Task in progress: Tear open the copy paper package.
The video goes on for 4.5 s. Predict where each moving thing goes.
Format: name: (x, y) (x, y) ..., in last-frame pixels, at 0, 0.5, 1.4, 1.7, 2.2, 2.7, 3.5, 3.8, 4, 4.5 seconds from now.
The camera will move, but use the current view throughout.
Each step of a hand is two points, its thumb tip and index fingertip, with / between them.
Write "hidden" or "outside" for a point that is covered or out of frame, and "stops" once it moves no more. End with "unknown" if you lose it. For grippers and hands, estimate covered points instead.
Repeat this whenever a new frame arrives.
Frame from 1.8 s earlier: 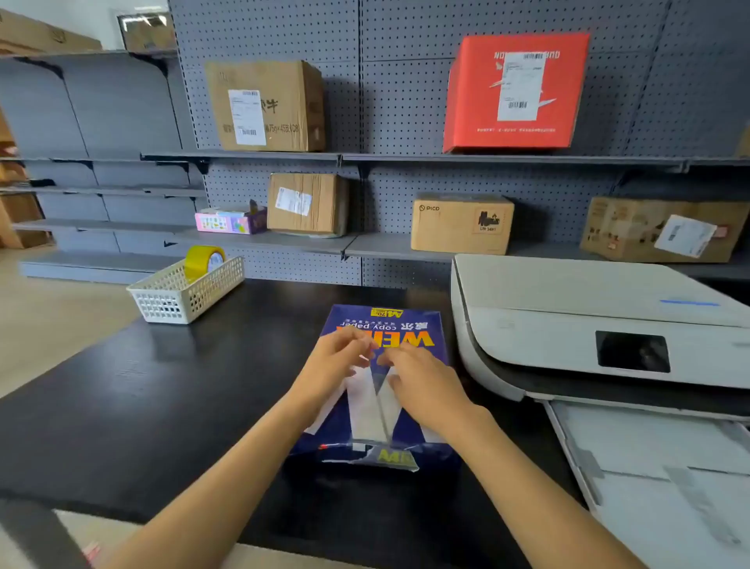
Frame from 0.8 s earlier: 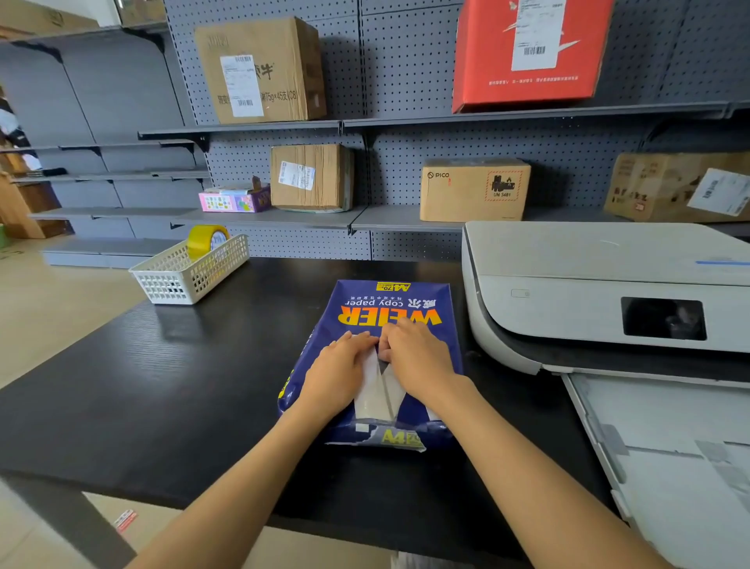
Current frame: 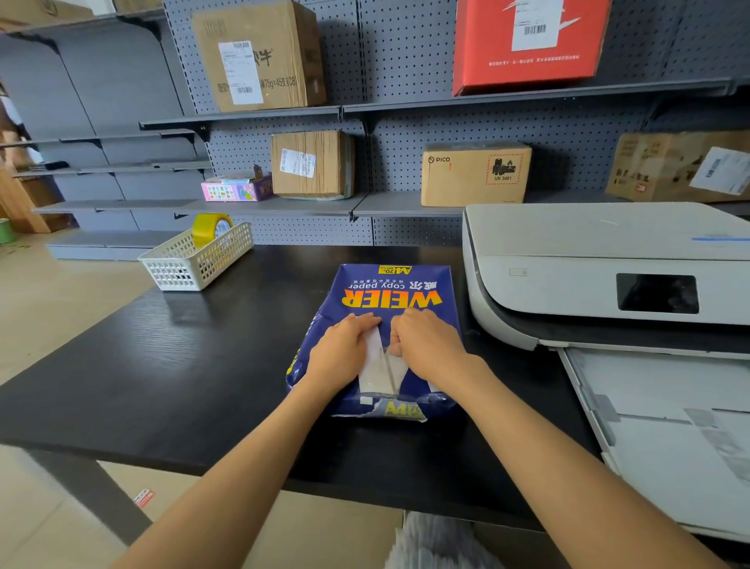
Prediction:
clear tape strip: (380, 373) (380, 373) (380, 380) (379, 382) (380, 385) (380, 391) (376, 412) (376, 417) (363, 443) hidden
right hand: (395, 340)/(396, 335) (404, 358)/(402, 348) (406, 386)/(399, 361) (402, 392)/(401, 366) (406, 401)/(404, 369) (408, 416)/(406, 394) (397, 450)/(392, 416) (398, 459)/(383, 426) (387, 480)/(373, 473) (357, 509)/(355, 527)

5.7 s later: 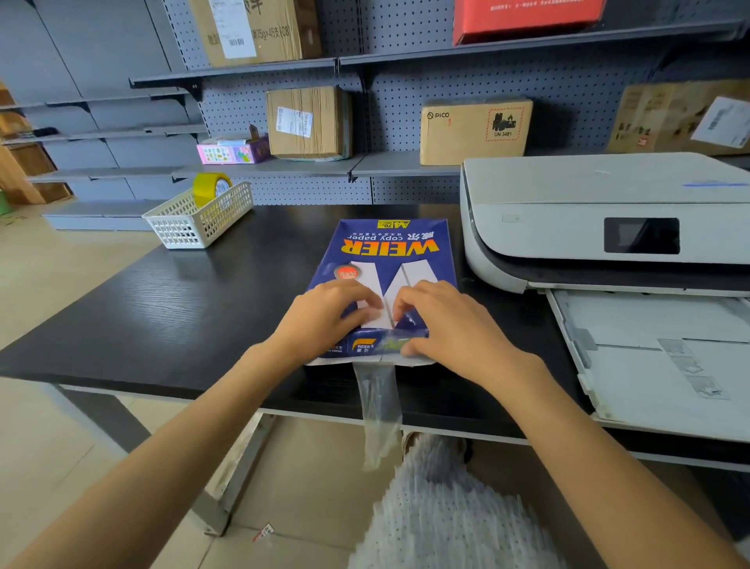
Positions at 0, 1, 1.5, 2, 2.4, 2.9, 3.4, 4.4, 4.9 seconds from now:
white copy paper sheets: hidden hidden hidden (379, 346) (379, 346) (379, 346) (379, 346) (381, 326) (380, 329)
left hand: (370, 307)/(377, 304) (359, 323)/(371, 299) (350, 332)/(346, 282) (332, 333)/(334, 281) (310, 337)/(328, 287) (281, 351)/(316, 305) (339, 362)/(372, 329) (356, 333)/(359, 326) (361, 322)/(362, 318)
right hand: (398, 344)/(397, 318) (415, 329)/(402, 311) (393, 324)/(404, 298) (407, 333)/(419, 302) (430, 339)/(431, 313) (455, 339)/(445, 319) (419, 330)/(399, 318) (400, 323)/(396, 315) (400, 320)/(397, 312)

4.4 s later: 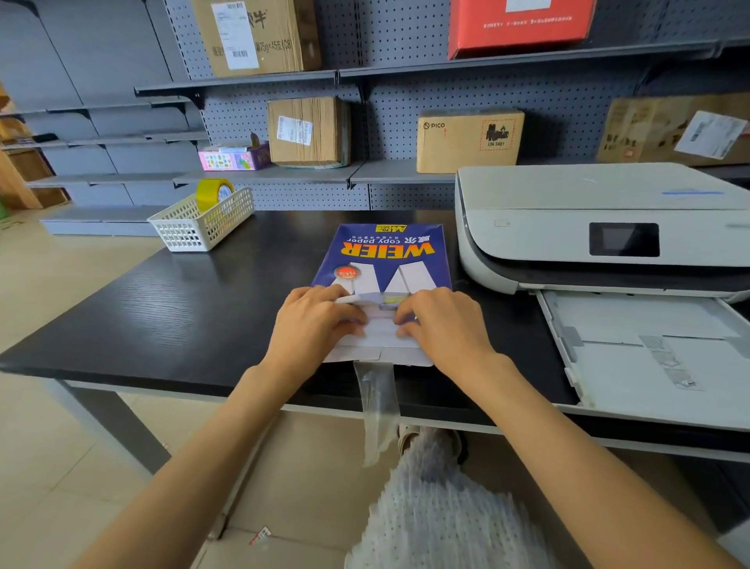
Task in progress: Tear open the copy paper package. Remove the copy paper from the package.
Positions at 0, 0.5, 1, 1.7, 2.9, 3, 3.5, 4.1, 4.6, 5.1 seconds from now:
white copy paper sheets: (380, 323) (379, 325) (380, 326) (383, 335) (371, 365) (372, 370) (371, 395) (378, 384) (377, 401) (380, 448)
left hand: (355, 330)/(359, 324) (361, 320)/(362, 317) (357, 317)/(360, 318) (365, 345)/(363, 336) (359, 398)/(360, 401) (361, 406)/(362, 405) (320, 362)/(300, 375) (333, 348)/(300, 358) (332, 358)/(304, 372) (306, 406)/(313, 408)
right hand: (398, 320)/(394, 313) (398, 318)/(395, 310) (401, 309)/(397, 314) (400, 336)/(398, 330) (410, 390)/(402, 388) (412, 393)/(403, 397) (419, 428)/(411, 431) (440, 361)/(469, 348) (439, 371)/(470, 348) (455, 408)/(472, 388)

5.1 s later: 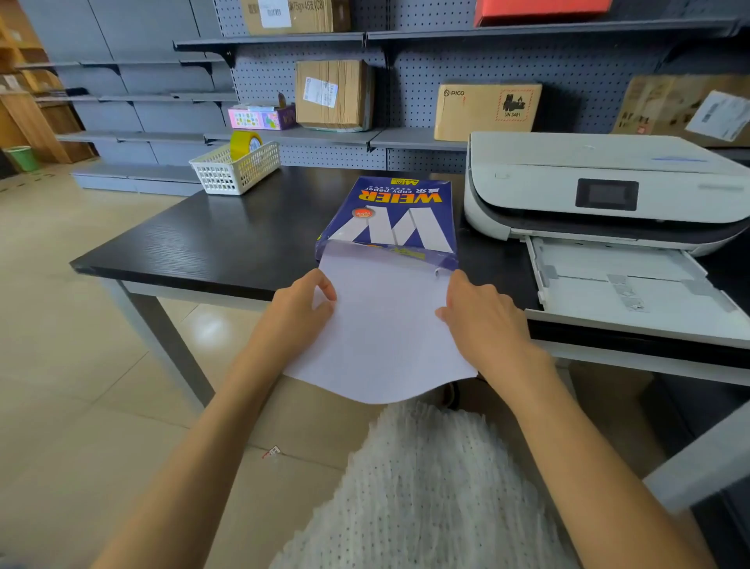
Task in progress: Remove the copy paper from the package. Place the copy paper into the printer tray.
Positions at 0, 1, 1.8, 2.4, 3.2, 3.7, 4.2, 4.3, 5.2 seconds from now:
white copy paper sheets: (382, 321) (371, 358) (515, 267) (688, 286) (692, 345) (675, 351) (670, 344) (672, 347) (664, 331)
left hand: (327, 296)/(332, 298) (278, 315)/(296, 311) (430, 230)/(453, 220) (586, 255)/(615, 239) (583, 306)/(598, 287) (576, 312)/(577, 298) (578, 307)/(578, 291) (578, 311)/(579, 295) (579, 296)/(576, 283)
right hand: (442, 302)/(457, 290) (459, 294)/(457, 291) (611, 235)/(608, 227) outside outside outside outside outside outside

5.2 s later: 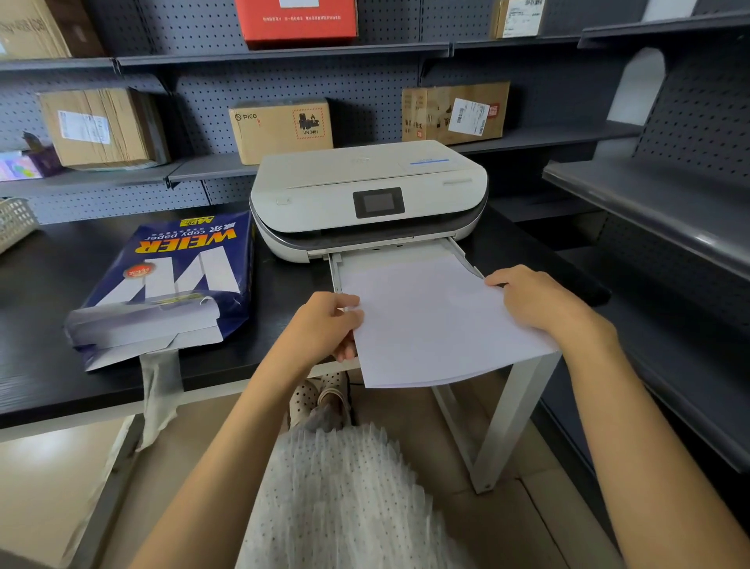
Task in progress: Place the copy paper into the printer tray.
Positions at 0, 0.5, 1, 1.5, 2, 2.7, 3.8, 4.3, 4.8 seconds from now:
white copy paper sheets: (431, 319) (423, 304) (414, 293) (408, 287) (399, 269) (399, 267) (401, 281) stops
left hand: (357, 311)/(358, 296) (352, 296)/(356, 285) (349, 284)/(351, 274) (366, 282)/(364, 277) (412, 318)/(414, 306) (404, 307)/(402, 303) (363, 287)/(362, 274) (336, 274)/(344, 258) (336, 275)/(348, 257)
right hand: (522, 287)/(488, 285) (500, 274)/(475, 262) (488, 268)/(477, 263) (441, 277)/(446, 261) (416, 326)/(412, 305) (411, 314)/(414, 303) (437, 275)/(437, 261) (470, 251)/(457, 249) (472, 248)/(456, 249)

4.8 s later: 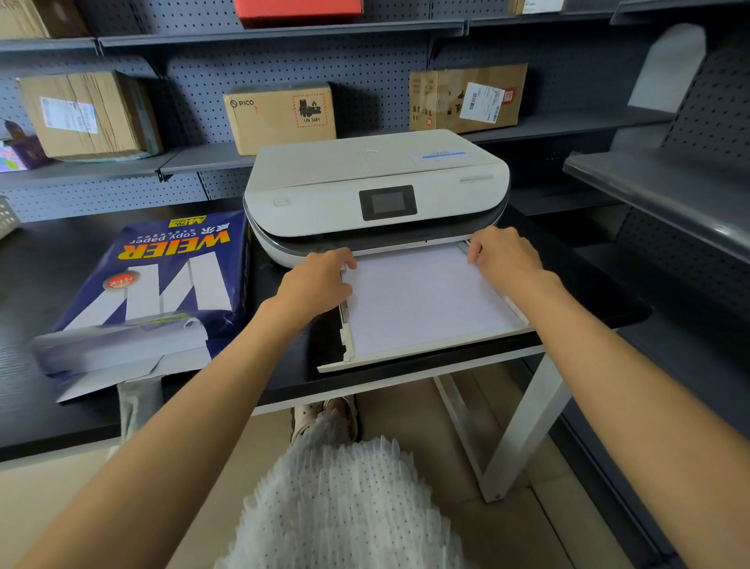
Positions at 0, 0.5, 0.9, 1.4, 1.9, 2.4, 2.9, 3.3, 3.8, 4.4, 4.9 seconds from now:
white copy paper sheets: (422, 298) (422, 298) (422, 298) (422, 298) (422, 298) (422, 298) (413, 287) (411, 281) (407, 268) (405, 255) (379, 260)
white printer paper tray: (424, 304) (424, 304) (424, 304) (424, 304) (424, 304) (424, 304) (424, 300) (420, 292) (416, 283) (410, 268) (404, 261)
left hand: (340, 286)/(354, 265) (328, 263)/(345, 262) (322, 260)/(341, 263) (322, 262)/(343, 263) (337, 271)/(352, 271) (393, 362)/(395, 348) (379, 352)/(390, 340) (374, 339)/(385, 329) (369, 313)/(378, 305) (358, 286)/(367, 277) (351, 274)/(358, 266)
right hand: (493, 255)/(475, 256) (495, 250)/(476, 253) (500, 249)/(480, 255) (500, 248)/(477, 255) (438, 307)/(426, 274) (415, 336)/(411, 326) (413, 351)/(409, 345) (409, 338)/(407, 333) (403, 311)/(399, 311) (392, 285)/(388, 284) (384, 270)/(381, 267)

